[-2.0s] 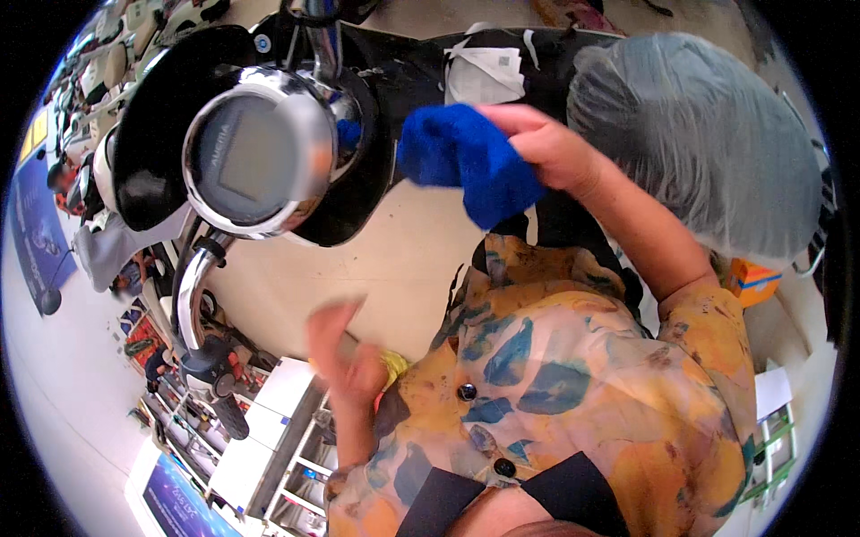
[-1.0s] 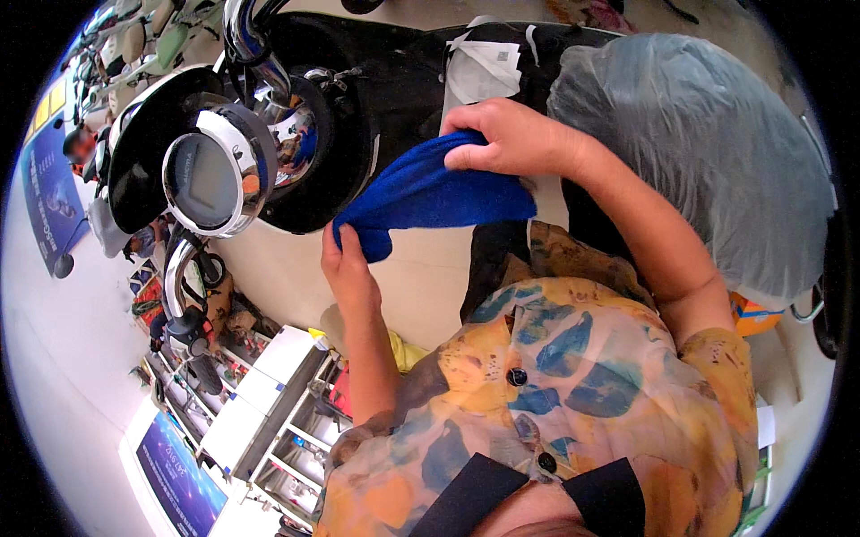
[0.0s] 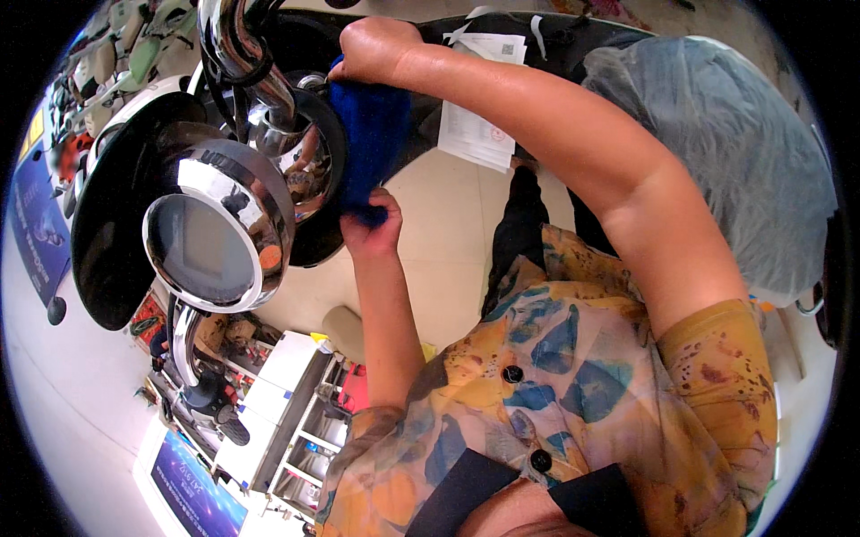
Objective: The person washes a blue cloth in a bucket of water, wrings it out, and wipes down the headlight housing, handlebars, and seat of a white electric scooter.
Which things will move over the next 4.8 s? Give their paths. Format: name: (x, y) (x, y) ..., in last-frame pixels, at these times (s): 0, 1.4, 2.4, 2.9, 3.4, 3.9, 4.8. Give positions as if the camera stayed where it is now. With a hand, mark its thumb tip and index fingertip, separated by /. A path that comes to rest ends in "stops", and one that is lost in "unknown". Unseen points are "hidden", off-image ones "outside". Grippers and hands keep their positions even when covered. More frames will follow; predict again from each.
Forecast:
blue cloth: (371, 134) (378, 135) (372, 141) (386, 134) (389, 144) (391, 139) (382, 140)
left hand: (346, 191)/(353, 181) (342, 155)/(354, 137) (340, 164)/(351, 149) (349, 128)/(346, 115) (343, 130)/(353, 107) (351, 122)/(363, 100) (361, 130)/(365, 116)
right hand: (332, 76)/(351, 57) (366, 94)/(364, 70) (345, 96)/(350, 81) (348, 89)/(361, 71) (346, 88)/(342, 79) (353, 81)/(349, 77) (374, 85)/(372, 77)

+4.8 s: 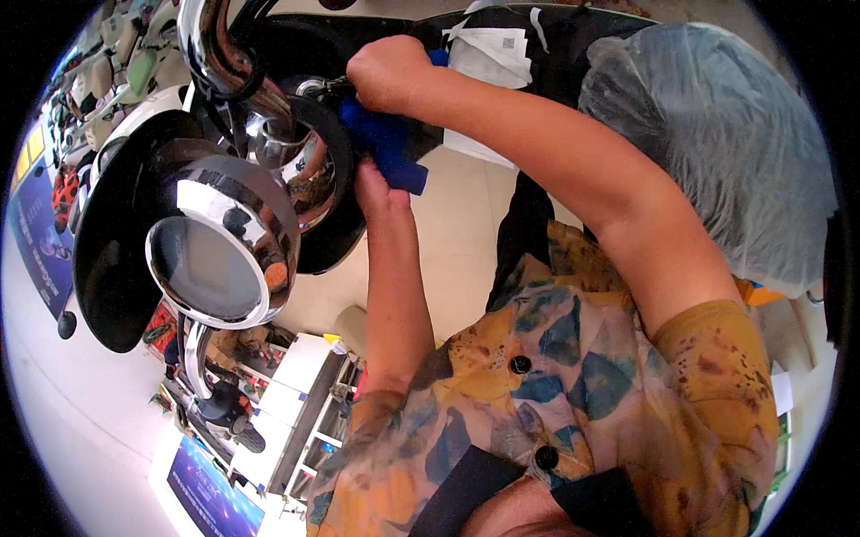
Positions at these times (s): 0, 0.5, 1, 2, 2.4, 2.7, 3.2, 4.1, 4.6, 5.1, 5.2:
blue cloth: (384, 142) (379, 137) (375, 146) (458, 263) (449, 296) (427, 225) (398, 121) (645, 244) (660, 263) (654, 252) (653, 249)
left hand: (363, 134)/(367, 119) (349, 156)/(347, 143) (355, 182)/(352, 175) (413, 283)/(422, 264) (388, 290)/(388, 274) (285, 460)/(266, 459) (251, 430)/(225, 433) outside outside outside outside
right hand: (373, 88)/(370, 80) (381, 89)/(403, 68) (386, 95)/(381, 85) (508, 231)/(500, 210) (466, 304)/(450, 278) (415, 216)/(412, 199) (403, 156)/(395, 142) (653, 260)/(652, 239) (669, 279)/(671, 249) (662, 270)/(662, 239) (663, 265)/(662, 235)

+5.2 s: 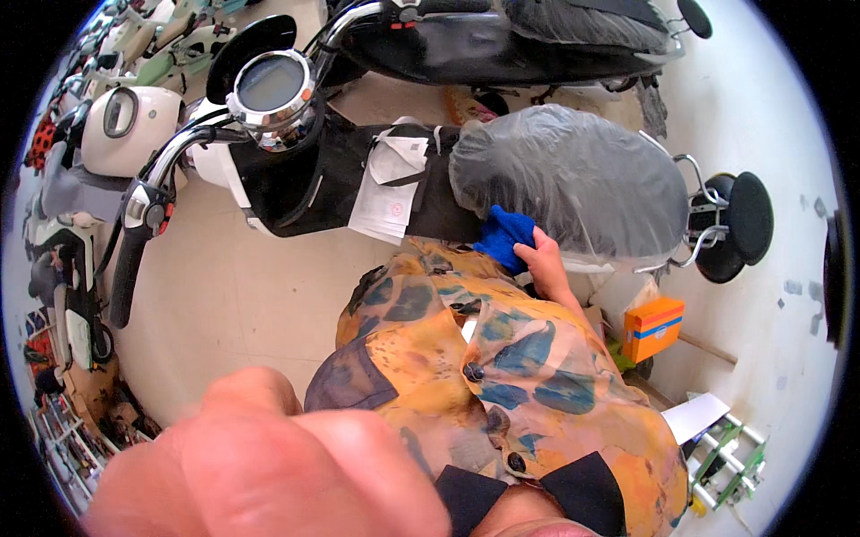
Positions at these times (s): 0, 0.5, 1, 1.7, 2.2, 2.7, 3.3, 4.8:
blue cloth: (505, 238) (497, 229) (505, 231) (485, 229) (484, 224) (507, 257) (612, 282) (700, 176)
right hand: (515, 246)/(510, 228) (510, 238)/(504, 221) (513, 233)/(506, 214) (497, 225)/(492, 218) (487, 227)/(492, 215) (515, 270)/(520, 249) (626, 288)/(626, 278) (696, 194)/(703, 187)

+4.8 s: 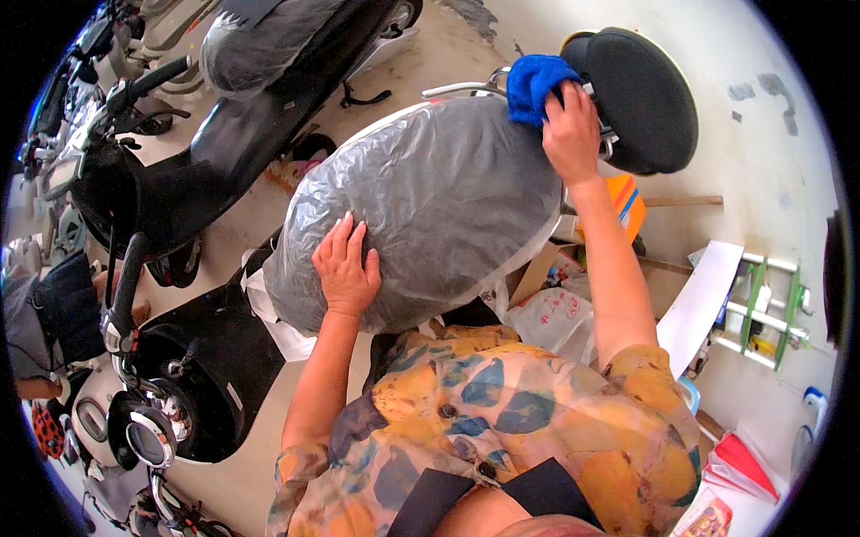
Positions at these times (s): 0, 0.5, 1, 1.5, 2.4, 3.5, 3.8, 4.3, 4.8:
blue cloth: (536, 86) (523, 94) (466, 75) (552, 126) (557, 188) (591, 213) (555, 140) (560, 152) (550, 123)
left hand: (373, 253)/(363, 224) (371, 254)/(361, 227) (364, 252)/(358, 226) stops
right hand: (546, 114)/(549, 97) (443, 94)/(448, 92) (481, 84)/(467, 75) (565, 149)/(560, 136) (576, 192)/(565, 181) (602, 210)/(597, 197) (560, 149)/(556, 142) (559, 168)/(567, 162) (554, 132)/(550, 129)

